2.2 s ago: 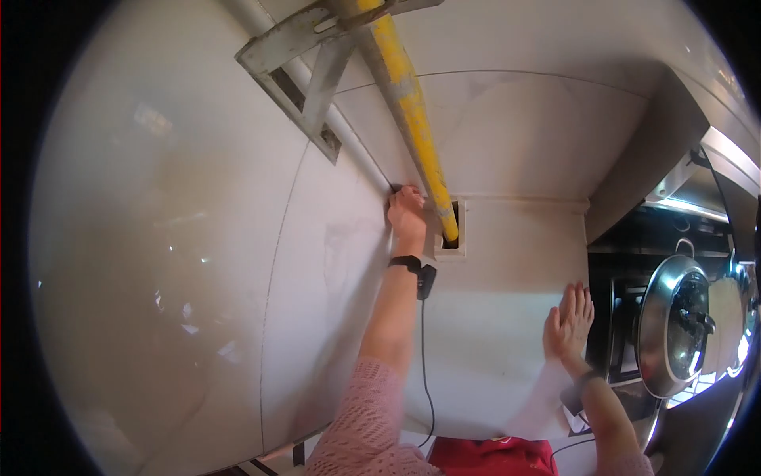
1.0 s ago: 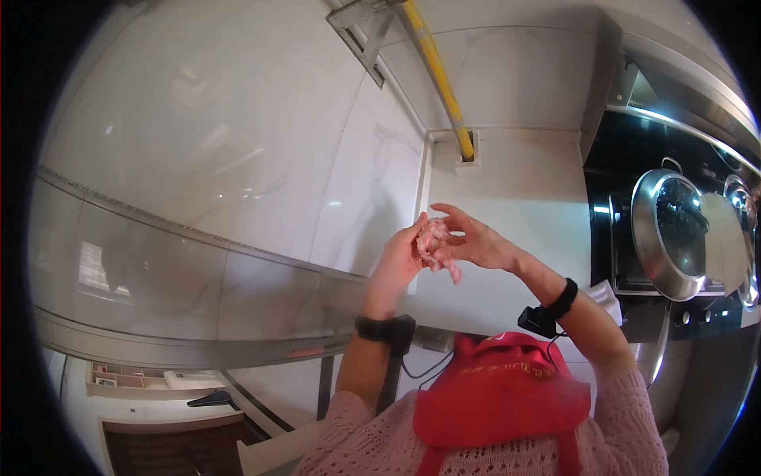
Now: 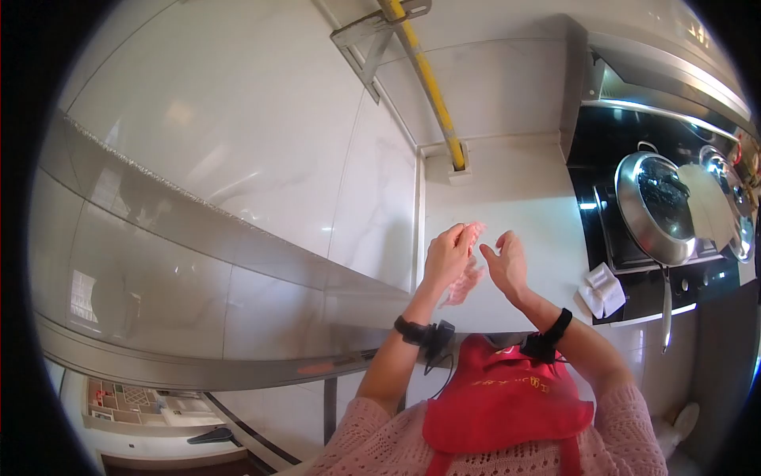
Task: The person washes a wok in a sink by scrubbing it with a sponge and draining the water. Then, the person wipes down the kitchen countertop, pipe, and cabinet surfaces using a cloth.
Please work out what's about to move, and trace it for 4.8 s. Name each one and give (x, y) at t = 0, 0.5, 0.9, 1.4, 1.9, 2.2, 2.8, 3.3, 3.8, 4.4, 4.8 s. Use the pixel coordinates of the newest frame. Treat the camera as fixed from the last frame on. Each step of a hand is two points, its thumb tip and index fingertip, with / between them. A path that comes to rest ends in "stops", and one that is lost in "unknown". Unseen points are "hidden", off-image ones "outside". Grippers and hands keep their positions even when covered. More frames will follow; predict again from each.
pink patterned cloth: (467, 264) (480, 241) (447, 239) (361, 232) (381, 119) (331, 217) (339, 216) (357, 141) (366, 131) (373, 111) (336, 215)
left hand: (471, 227)/(469, 239) (506, 268)/(510, 246) (278, 195)/(247, 165) (217, 180)/(159, 183) (243, 166)/(194, 158) (242, 164)/(194, 160) (238, 159)/(191, 154) (229, 170)/(184, 167) (226, 172)/(183, 169) (227, 180)/(185, 169) (222, 180)/(186, 174)
right hand: (483, 246)/(495, 245) (478, 227)/(462, 234) (447, 229)/(442, 227) (351, 268)/(344, 230) (365, 125)/(376, 106) (332, 242)/(315, 216) (334, 243)/(325, 201) (346, 161)/(352, 133) (354, 147)/(358, 134) (352, 132)/(356, 131) (347, 246)/(328, 205)

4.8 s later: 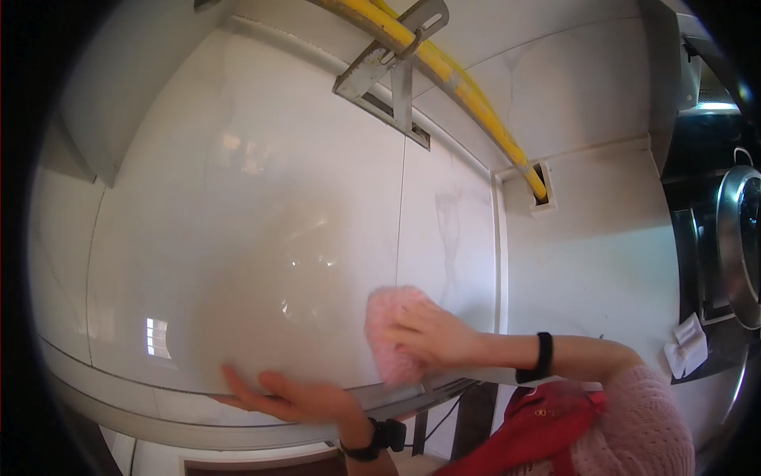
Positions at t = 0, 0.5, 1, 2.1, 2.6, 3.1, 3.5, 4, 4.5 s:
pink patterned cloth: (395, 327) (373, 143) (424, 177) (452, 211) (431, 215) (431, 260) (439, 248) (437, 216) (434, 213)
left hand: (255, 377)/(221, 365) (258, 369)/(225, 355) (267, 367)/(230, 351) (259, 376)/(231, 356) (260, 370)/(230, 352) (266, 363)/(221, 361) (273, 364)/(221, 373) (271, 366)/(231, 349) (265, 363)/(228, 341)
right hand: (410, 356)/(384, 321) (359, 159)/(357, 119) (417, 180)/(418, 159) (444, 212)/(444, 191) (415, 222)/(416, 203) (411, 254)/(406, 232) (443, 241)/(430, 221) (439, 217)/(428, 201) (430, 217)/(429, 209)

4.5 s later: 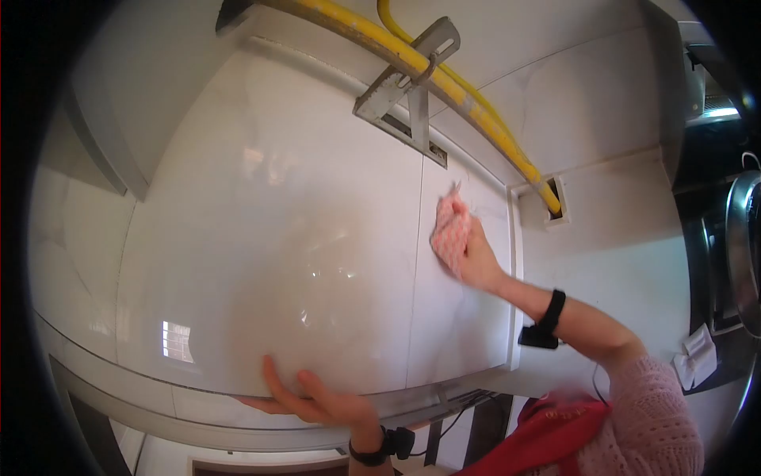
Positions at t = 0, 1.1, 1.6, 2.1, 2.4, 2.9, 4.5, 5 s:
pink patterned cloth: (452, 231) (453, 231) (456, 209) (468, 196) (428, 214) (452, 200) (436, 247) (430, 216)
left hand: (294, 373)/(258, 353) (300, 374)/(263, 357) (303, 377)/(261, 366) (300, 377)/(250, 374) (304, 375)/(262, 359) (309, 376)/(254, 371) (309, 377)/(273, 358) (308, 376)/(254, 367)
right hand: (448, 234)/(447, 227) (448, 237)/(452, 220) (444, 217)/(441, 198) (469, 208)/(460, 188) (433, 219)/(428, 205) (441, 200)/(440, 177) (432, 252)/(434, 216) (429, 225)/(429, 187)

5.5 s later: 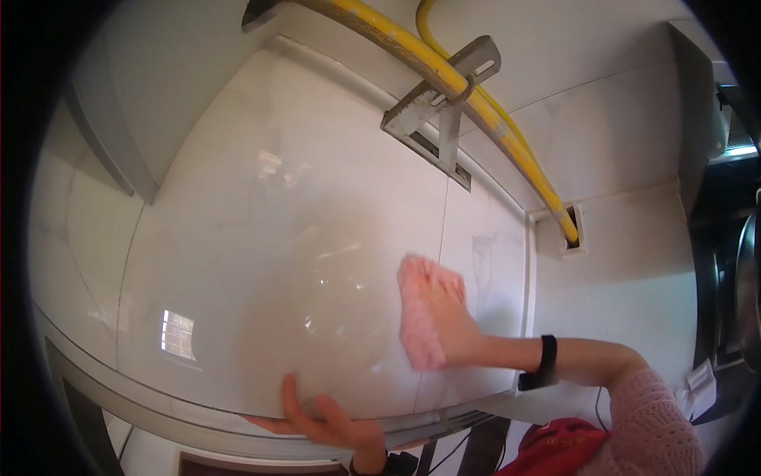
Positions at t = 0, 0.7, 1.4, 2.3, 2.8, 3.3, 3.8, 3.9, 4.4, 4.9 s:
pink patterned cloth: (424, 307) (401, 232) (417, 268) (426, 280) (346, 157) (429, 199) (473, 308) (467, 332) (481, 199) (476, 328)
left hand: (316, 401)/(280, 374) (319, 403)/(284, 376) (318, 404)/(279, 377) (311, 397)/(276, 371) (317, 398)/(279, 370) (332, 390)/(306, 382) (321, 395)/(269, 380) (328, 394)/(307, 385) (343, 371)/(331, 390) (334, 398)/(314, 386)
right hand: (414, 332)/(407, 272) (390, 243)/(385, 194) (407, 295)/(406, 235) (427, 317)/(416, 259) (337, 189)/(337, 130) (421, 216)/(423, 173) (458, 302)/(474, 277) (451, 349)/(462, 313) (474, 201)/(472, 196) (464, 341)/(472, 312)

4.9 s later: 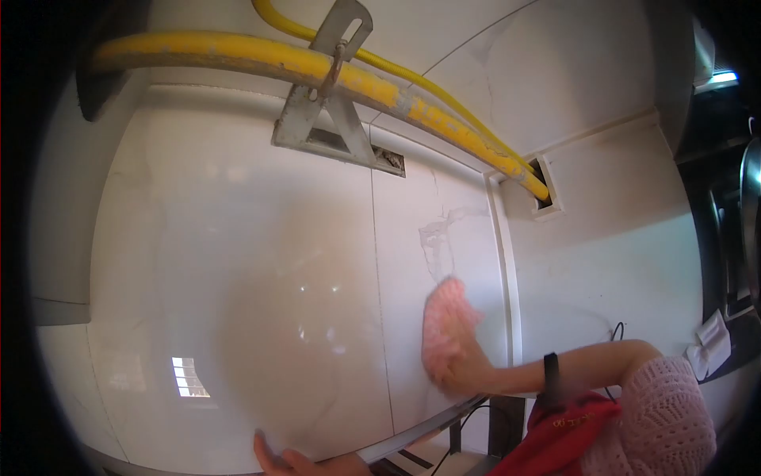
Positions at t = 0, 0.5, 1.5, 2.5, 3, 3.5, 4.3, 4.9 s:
pink patterned cloth: (446, 328) (438, 200) (420, 245) (414, 250) (428, 219) (444, 378) (369, 448) (447, 402)
left hand: (299, 448)/(277, 441) (293, 430)/(268, 434) (301, 451)/(271, 441) (310, 438)/(273, 457) (310, 444)/(279, 455) (283, 466)/(259, 445) (270, 461)/(240, 458) (270, 463)/(241, 459)
right hand: (435, 347)/(438, 311) (425, 219)/(425, 198) (405, 265)/(408, 228) (410, 270)/(416, 220) (419, 233)/(421, 195) (455, 387)/(434, 373) (379, 450)/(363, 452) (445, 411)/(448, 406)

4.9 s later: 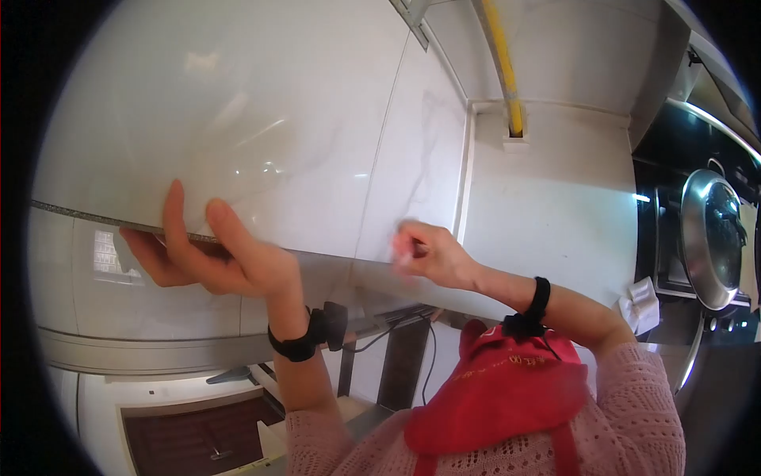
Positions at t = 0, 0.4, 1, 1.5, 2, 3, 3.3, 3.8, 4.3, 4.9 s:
pink patterned cloth: (407, 249) (366, 216) (360, 175) (367, 180) (386, 212) (428, 158) (411, 215) (414, 225) (415, 191) (357, 196)
right hand: (400, 263)/(407, 254) (381, 226)/(365, 211) (365, 168)/(369, 164) (370, 167)/(374, 163) (379, 203)/(390, 194) (418, 148)/(426, 150) (407, 215)/(416, 212) (411, 213)/(421, 212) (407, 180)/(417, 177) (366, 212)/(365, 204)

